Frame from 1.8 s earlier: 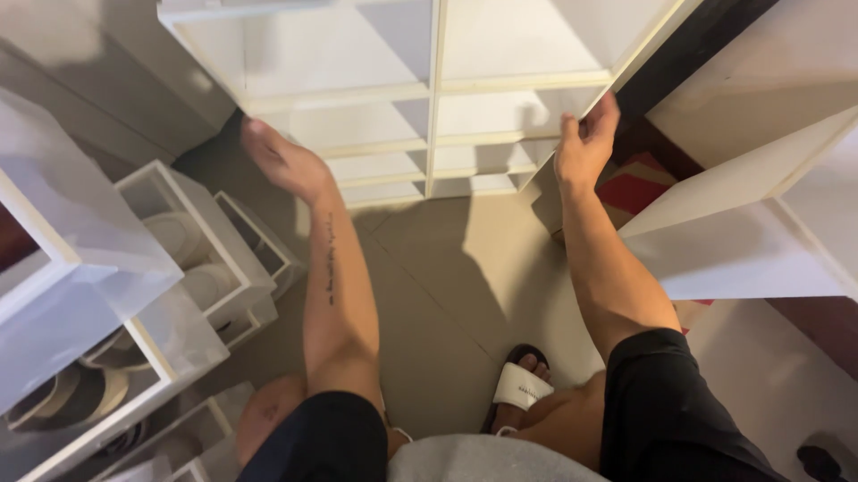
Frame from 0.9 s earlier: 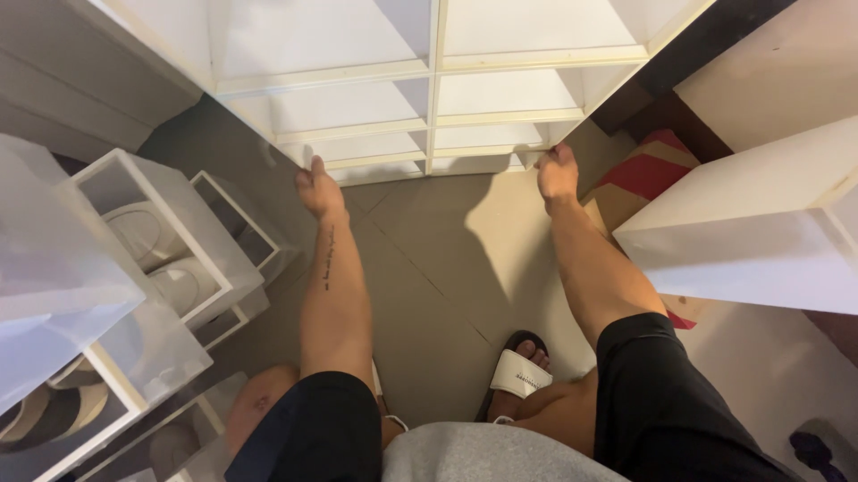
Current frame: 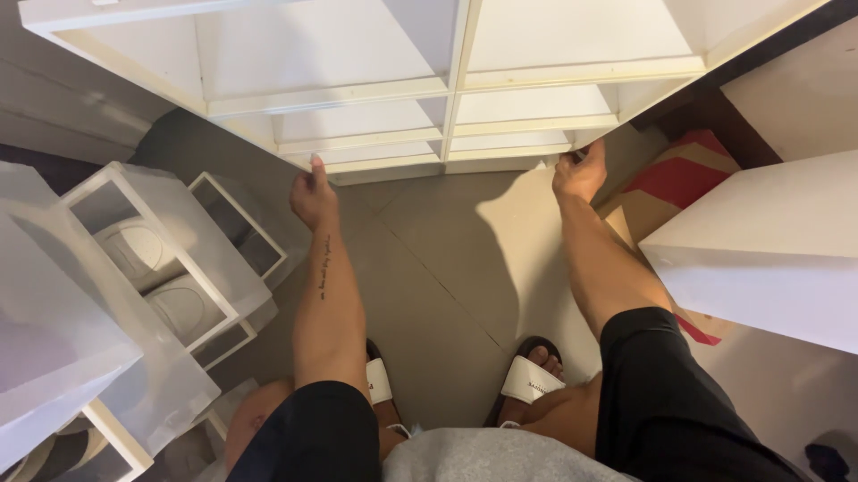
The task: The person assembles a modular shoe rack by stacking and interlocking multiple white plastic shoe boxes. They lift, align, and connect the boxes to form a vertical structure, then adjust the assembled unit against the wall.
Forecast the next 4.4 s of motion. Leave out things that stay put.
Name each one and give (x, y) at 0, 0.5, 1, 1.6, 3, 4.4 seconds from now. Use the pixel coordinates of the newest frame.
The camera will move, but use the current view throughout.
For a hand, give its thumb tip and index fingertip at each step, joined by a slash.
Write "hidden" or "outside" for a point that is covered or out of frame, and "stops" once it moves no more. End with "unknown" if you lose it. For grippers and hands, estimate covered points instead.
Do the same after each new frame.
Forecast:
white two-column shoe rack: (452, 83) (458, 84) (464, 72) (439, 9) stops
white plastic shoe box: (775, 248) (775, 248) (775, 248) (775, 248) outside hidden
left hand: (318, 159)/(318, 173) (320, 155)/(317, 151) (334, 141)/(308, 139) (645, 211)/(635, 205) unknown
right hand: (566, 153)/(584, 133) (570, 159)/(573, 144) (563, 170)/(576, 158) (694, 270)/(742, 233) unknown

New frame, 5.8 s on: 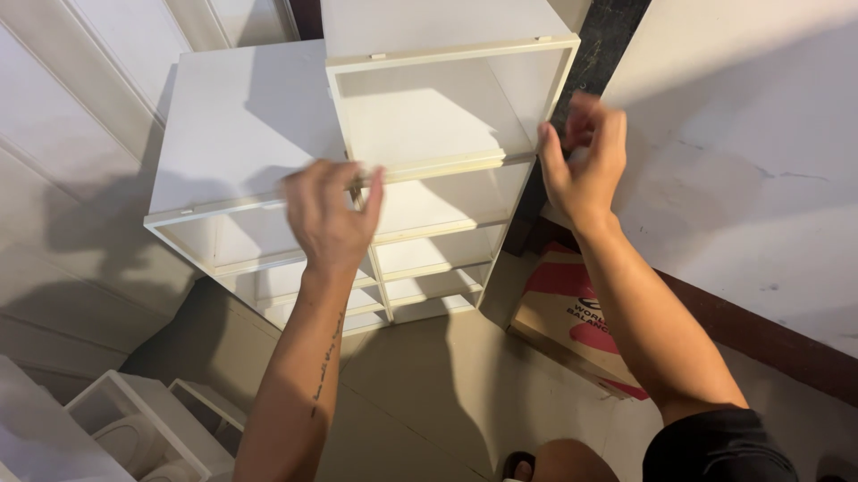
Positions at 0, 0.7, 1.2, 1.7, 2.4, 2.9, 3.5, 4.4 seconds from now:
white two-column shoe rack: (359, 214) (359, 214) (359, 214) (359, 214) (359, 214) (361, 223) (336, 218) (344, 212)
white plastic shoe box: (449, 80) (456, 90) (455, 95) (463, 100) (459, 98) (458, 100) (443, 117) (440, 123)
left hand: (381, 172)/(354, 158) (380, 188)/(390, 164) (379, 191)/(389, 166) (383, 198)/(336, 174) (341, 187)/(291, 166) (170, 213)/(182, 212) (146, 172)/(156, 161) (275, 186)/(236, 193)
right hand: (539, 131)/(566, 103) (514, 164)/(513, 140) (509, 165)/(510, 146) (519, 167)/(564, 144) (518, 162)/(540, 141) (509, 220)/(501, 205) (460, 256)/(485, 218) (476, 277)/(497, 234)

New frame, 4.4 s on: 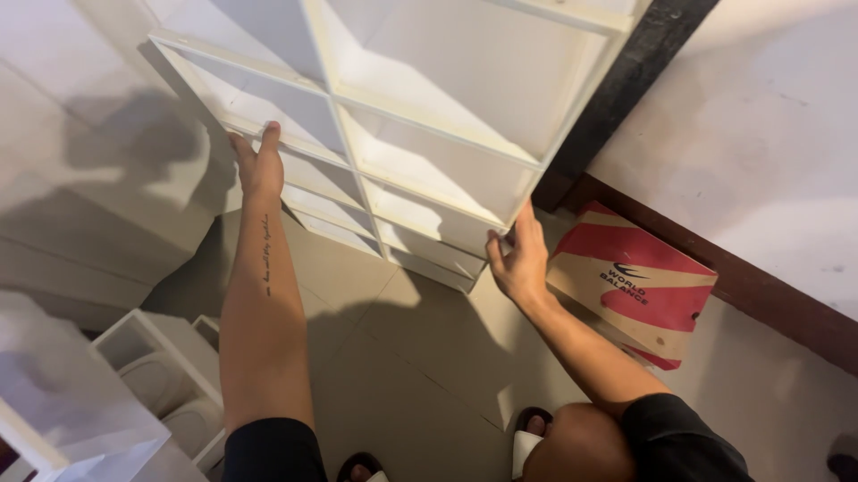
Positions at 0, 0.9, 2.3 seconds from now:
white two-column shoe rack: (355, 158) (367, 131) (367, 149)
white plastic shoe box: (463, 60) (458, 55) (478, 69)
left hand: (278, 126)/(236, 133) (331, 104)/(279, 102) (355, 132)/(315, 139)
right hand: (492, 234)/(519, 190) (483, 229)/(531, 172) (482, 239)/(535, 174)

